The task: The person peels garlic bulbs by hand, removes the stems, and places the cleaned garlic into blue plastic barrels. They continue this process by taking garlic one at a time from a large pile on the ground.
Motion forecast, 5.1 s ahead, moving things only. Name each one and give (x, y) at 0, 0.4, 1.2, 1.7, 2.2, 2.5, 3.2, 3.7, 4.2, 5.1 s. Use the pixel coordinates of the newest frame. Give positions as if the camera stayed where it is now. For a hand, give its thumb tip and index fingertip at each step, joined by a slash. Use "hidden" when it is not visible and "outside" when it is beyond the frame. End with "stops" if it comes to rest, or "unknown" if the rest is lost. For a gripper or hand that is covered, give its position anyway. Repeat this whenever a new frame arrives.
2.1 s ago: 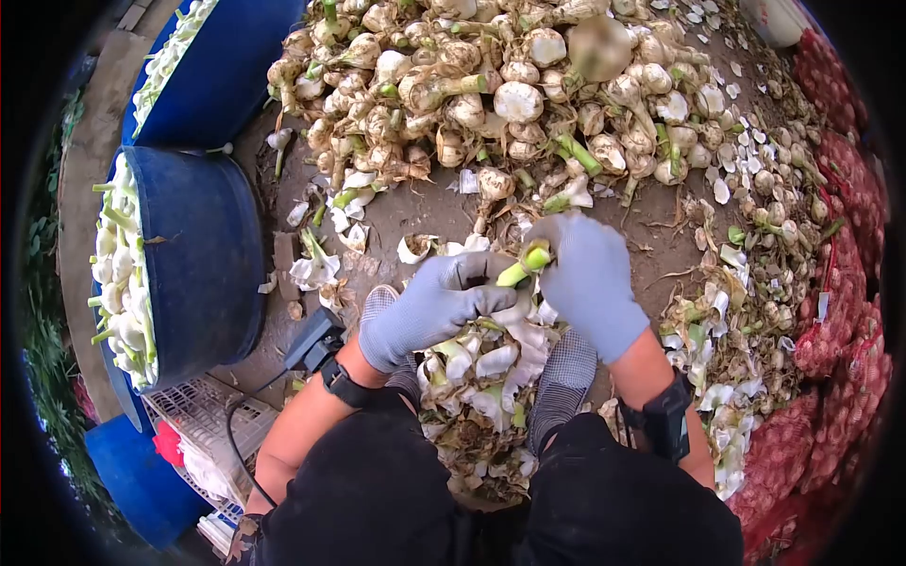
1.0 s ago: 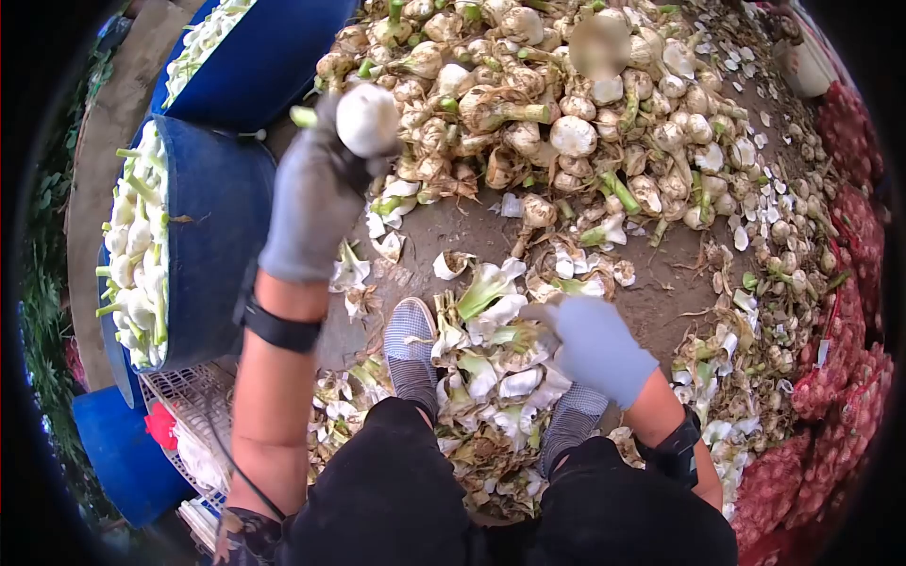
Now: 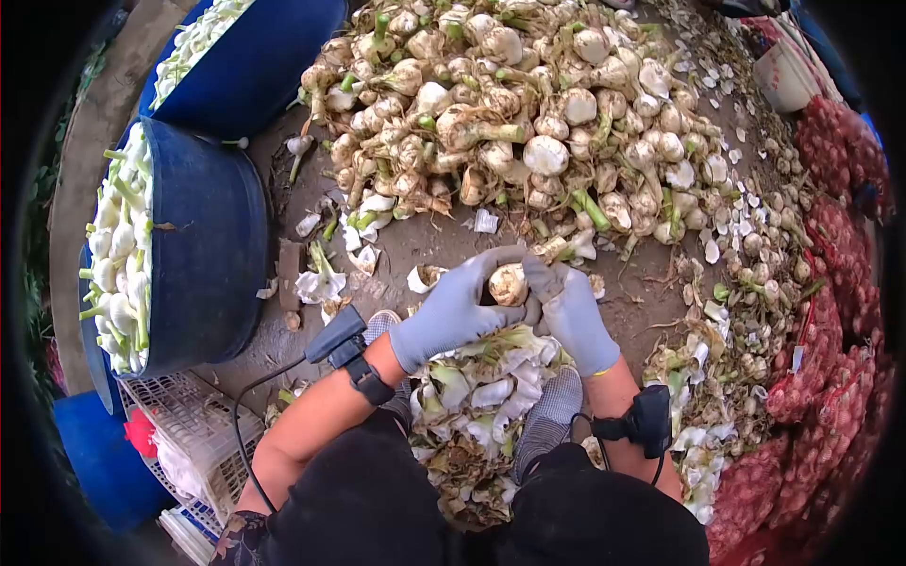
garlic bulb with pale stem: (508, 284) (512, 280) (501, 285) (500, 275) (491, 283) (430, 222) hidden hidden hidden hidden
small garlic bulb with dry stem: hidden hidden hidden hidden hidden hidden hidden (538, 295) (524, 296) (525, 313)
left hand: (514, 310)/(517, 249) (524, 313)/(526, 256) (519, 306)/(514, 253) (500, 274)/(513, 257) (503, 273)/(509, 263) (398, 216)/(428, 200) (489, 440)/(496, 425) (524, 313)/(537, 261) (520, 318)/(528, 277) (520, 328)/(529, 293)
right hand: (528, 270)/(521, 285) (548, 276)/(535, 293) (532, 275)/(524, 278) (528, 286)/(520, 283) (526, 315)/(521, 303) (523, 407)/(512, 399) (596, 275)/(603, 248) (560, 285)/(550, 281) (550, 291)/(533, 300) (543, 311)/(537, 287)

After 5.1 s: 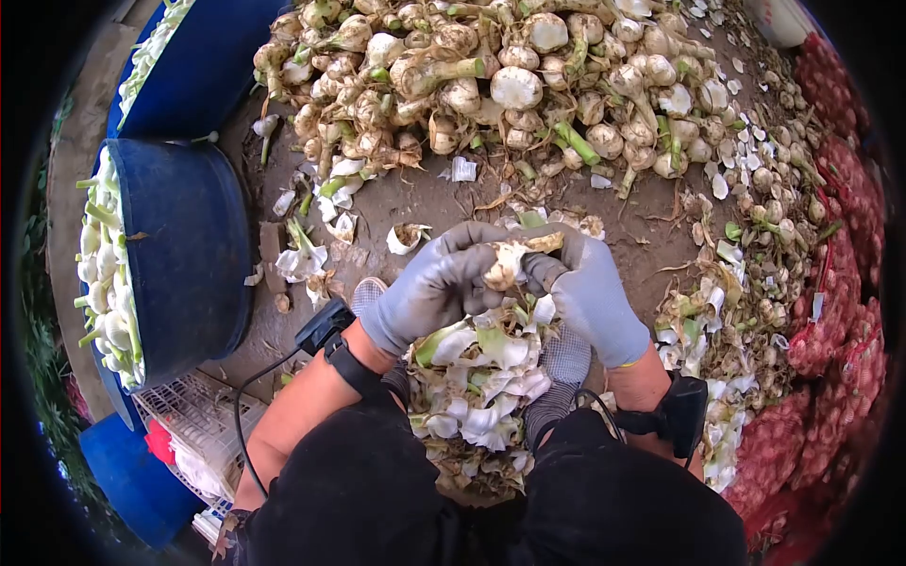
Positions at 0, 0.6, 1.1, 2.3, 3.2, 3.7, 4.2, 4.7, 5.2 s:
small garlic bulb with dry stem: (505, 265) (488, 258) (499, 260) (482, 262) hidden hidden hidden hidden hidden
large garlic bulb with thick green stem: (571, 139) (571, 139) (571, 139) (571, 139) (569, 134) (506, 239) (475, 243) (449, 212) (454, 223)
left hand: (498, 282)/(508, 240) (484, 227)/(482, 215) (513, 275)/(510, 226) (492, 227)/(507, 236) (454, 137)/(464, 114) (515, 269)/(510, 196) (492, 292)/(489, 193) (453, 225)/(455, 178) (386, 223)/(441, 179)
right hand: (527, 261)/(519, 234) (505, 276)/(502, 261) (542, 250)/(530, 227) (517, 260)/(520, 253) (581, 152)/(582, 132) (539, 212)/(532, 241) (523, 241)/(511, 281) (504, 234)/(493, 219) (467, 292)/(454, 283)

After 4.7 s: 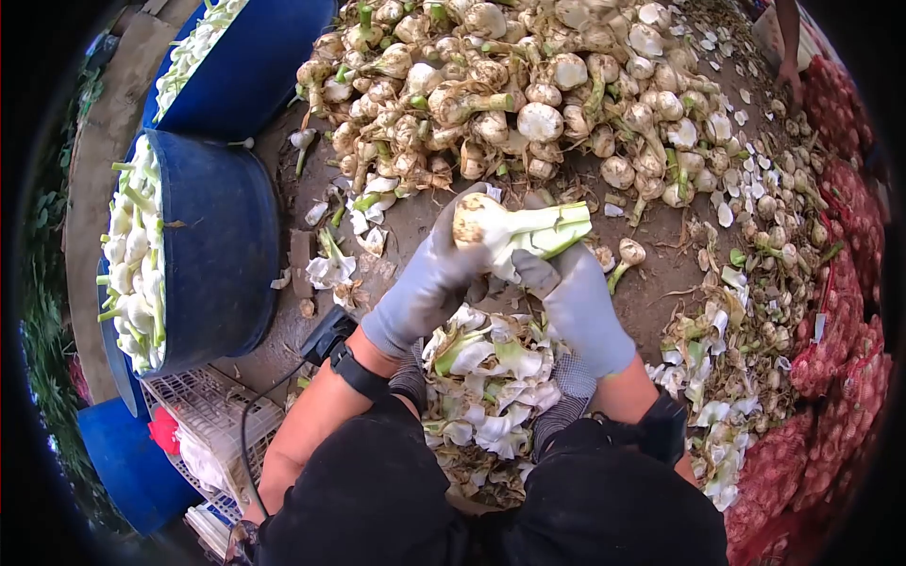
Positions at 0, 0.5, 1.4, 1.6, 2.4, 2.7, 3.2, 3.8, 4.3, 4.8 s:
large garlic bulb with thick green stem: (483, 226) (484, 235) (467, 272) (452, 265) (393, 222) (364, 203) (332, 230) hidden hidden hidden
partly peeled white garlic bulb: hidden hidden (368, 190) (368, 190) hidden hidden hidden hidden (379, 191) (478, 241)
left hand: (486, 237)/(487, 199) (434, 228)/(475, 199) (472, 228)/(482, 233) (434, 215)/(460, 226) (370, 199)/(397, 188) (341, 200)/(365, 184) (329, 228)/(372, 204) (101, 262)/(79, 253) (389, 203)/(381, 192) (420, 233)/(430, 234)
right hand: (528, 248)/(519, 236) (493, 298)/(482, 289) (546, 271)/(543, 250) (568, 265)/(574, 232) (507, 334)/(495, 317) (482, 297)/(496, 240) (510, 225)/(501, 200) (480, 312)/(467, 298) (495, 288)/(491, 262) (505, 254)/(497, 227)

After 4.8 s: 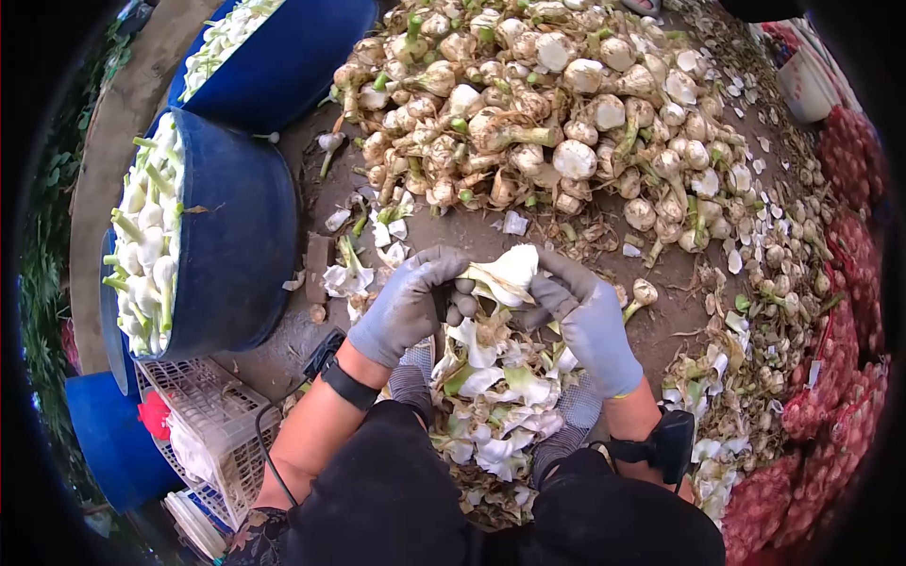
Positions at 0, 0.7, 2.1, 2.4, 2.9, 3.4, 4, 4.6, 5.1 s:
partly peeled white garlic bulb: (511, 275) (410, 244) hidden hidden hidden hidden hidden hidden hidden
small garlic bulb with green stem: (644, 293) (644, 293) (549, 294) (548, 292) (551, 283) (548, 285) (543, 288) (541, 276) (542, 289)
left hand: (456, 260)/(464, 262) (356, 272)/(377, 250) (556, 317)/(564, 269) (556, 314)/(564, 265) (560, 295)/(567, 257) (536, 262)/(563, 259) (543, 265)/(562, 258) (562, 294)/(553, 250) (570, 314)/(555, 268)
right hand: (536, 290)/(529, 262) (573, 303)/(562, 275) (582, 283)/(566, 302) (583, 278)/(569, 302) (592, 274)/(576, 291) (585, 287)/(575, 298) (574, 293)/(575, 297) (579, 303)/(571, 299) (581, 309)/(584, 301)

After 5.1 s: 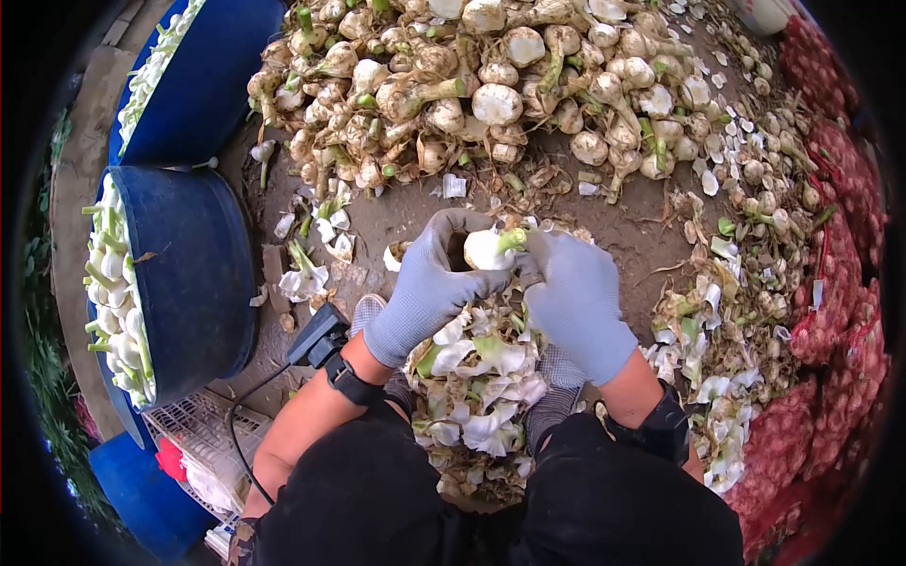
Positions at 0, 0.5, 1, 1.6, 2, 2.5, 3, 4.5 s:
small garlic bulb with green stem: (487, 250) (493, 268) (485, 260) (476, 242) (457, 226) hidden hidden hidden
round garlic bulb with brown skin: (587, 147) (587, 147) (587, 147) (587, 147) (587, 147) (590, 141) (486, 240) (441, 260)
left hand: (509, 275)/(485, 227) (503, 255)/(498, 218) (497, 264)/(492, 198) (449, 227)/(469, 215) (431, 220)/(460, 206) (187, 89)/(242, 53) (500, 256)/(496, 214) (436, 235)/(470, 228)
right hand: (524, 267)/(527, 256) (526, 285)/(528, 274) (515, 257)/(518, 252) (502, 275)/(500, 254) (487, 249)/(504, 244) (586, 154)/(589, 133) (533, 243)/(529, 217) (545, 276)/(550, 262)

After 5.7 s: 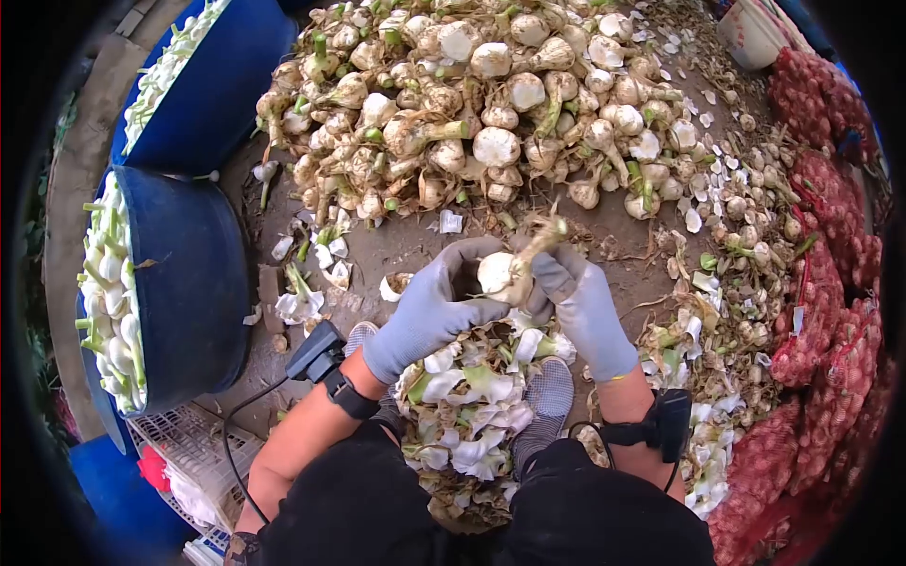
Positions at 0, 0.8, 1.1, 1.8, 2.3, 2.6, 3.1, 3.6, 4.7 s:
garlic bulb with long brown stem: (503, 276) (478, 279) (467, 291) (451, 258) (448, 274) (412, 284) (405, 272) (171, 265) hidden
left hand: (506, 309)/(498, 242) (475, 297)/(480, 244) (470, 307)/(474, 259) (418, 235)/(457, 219) (461, 271)/(461, 238) (424, 269)/(433, 254) (376, 241)/(416, 237) (168, 277)/(186, 236) (470, 404)/(479, 395)
right hand: (541, 257)/(524, 254) (516, 271)/(504, 296) (507, 286)/(514, 279) (491, 276)/(509, 250) (474, 305)/(465, 297) (510, 320)/(513, 313) (424, 296)/(440, 272) (454, 276)/(442, 245) (505, 275)/(478, 238)

